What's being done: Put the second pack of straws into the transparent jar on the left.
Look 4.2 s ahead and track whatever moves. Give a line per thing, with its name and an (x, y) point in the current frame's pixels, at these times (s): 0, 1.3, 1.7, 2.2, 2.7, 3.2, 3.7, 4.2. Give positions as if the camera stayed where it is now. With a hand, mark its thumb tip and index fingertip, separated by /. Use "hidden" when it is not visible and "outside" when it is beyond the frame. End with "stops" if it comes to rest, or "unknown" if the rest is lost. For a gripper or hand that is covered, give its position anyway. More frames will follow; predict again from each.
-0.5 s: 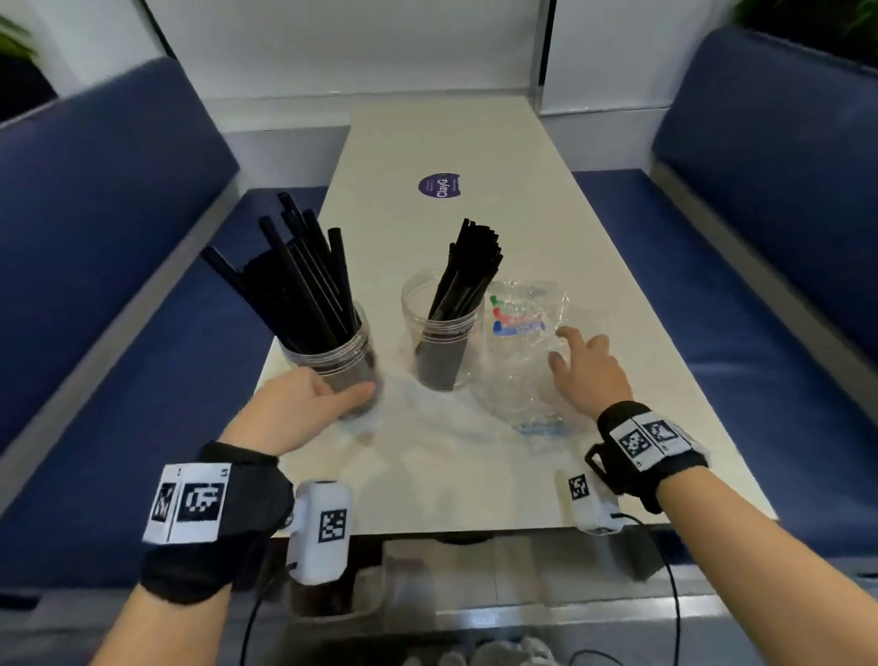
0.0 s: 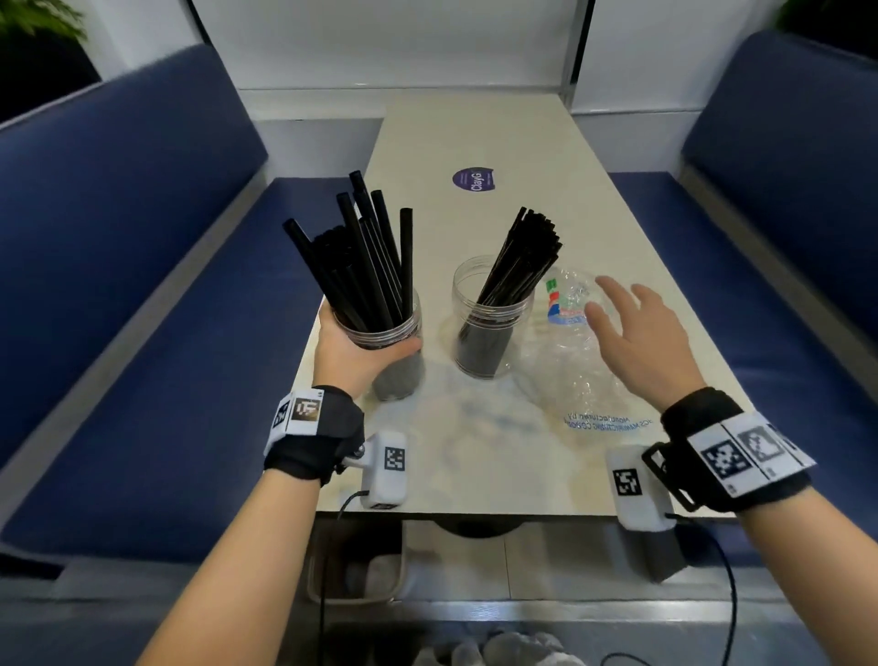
bunch of thick black straws: (362, 268) (365, 281) (368, 297) (369, 303) (367, 296) (357, 297) (367, 290) (370, 295)
left hand: (417, 341)/(348, 291) (405, 322)/(365, 286) (421, 328)/(367, 280) (412, 334)/(361, 283) (413, 333)/(350, 273) (406, 332)/(357, 290) stops
right hand: (594, 303)/(600, 275) (288, 219)/(319, 177) (308, 251)/(335, 233) (328, 258)/(333, 260) (337, 229)/(346, 247) (328, 233)/(320, 224) (331, 280)/(335, 235) (311, 257)/(300, 225)

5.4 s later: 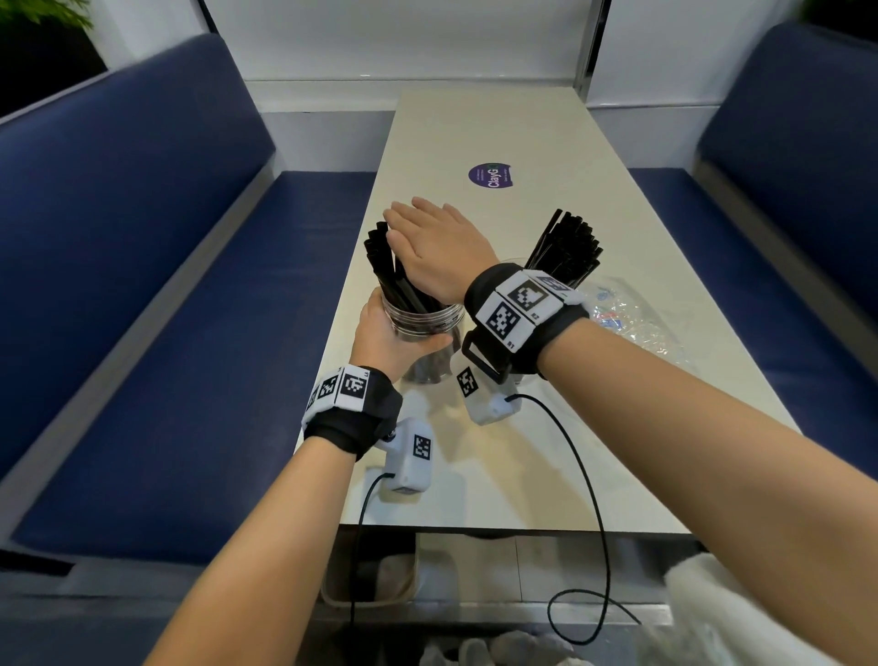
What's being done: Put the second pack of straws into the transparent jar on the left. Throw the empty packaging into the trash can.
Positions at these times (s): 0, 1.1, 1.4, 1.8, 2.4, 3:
bunch of thick black straws: (398, 277) (423, 263) stops
empty clear plastic straw packaging: (624, 323) (624, 323) (624, 323) (624, 323) (704, 351) (861, 333)
left hand: (455, 336)/(405, 294) (426, 338)/(360, 301) (433, 332)/(419, 329) (638, 383)/(616, 354) (630, 389)/(620, 386) (690, 338)/(698, 321)
right hand: (395, 230)/(387, 213) (459, 191)/(452, 175) (663, 209)/(640, 191) (707, 287)/(705, 280) (634, 377)/(651, 358) (705, 353)/(745, 308)

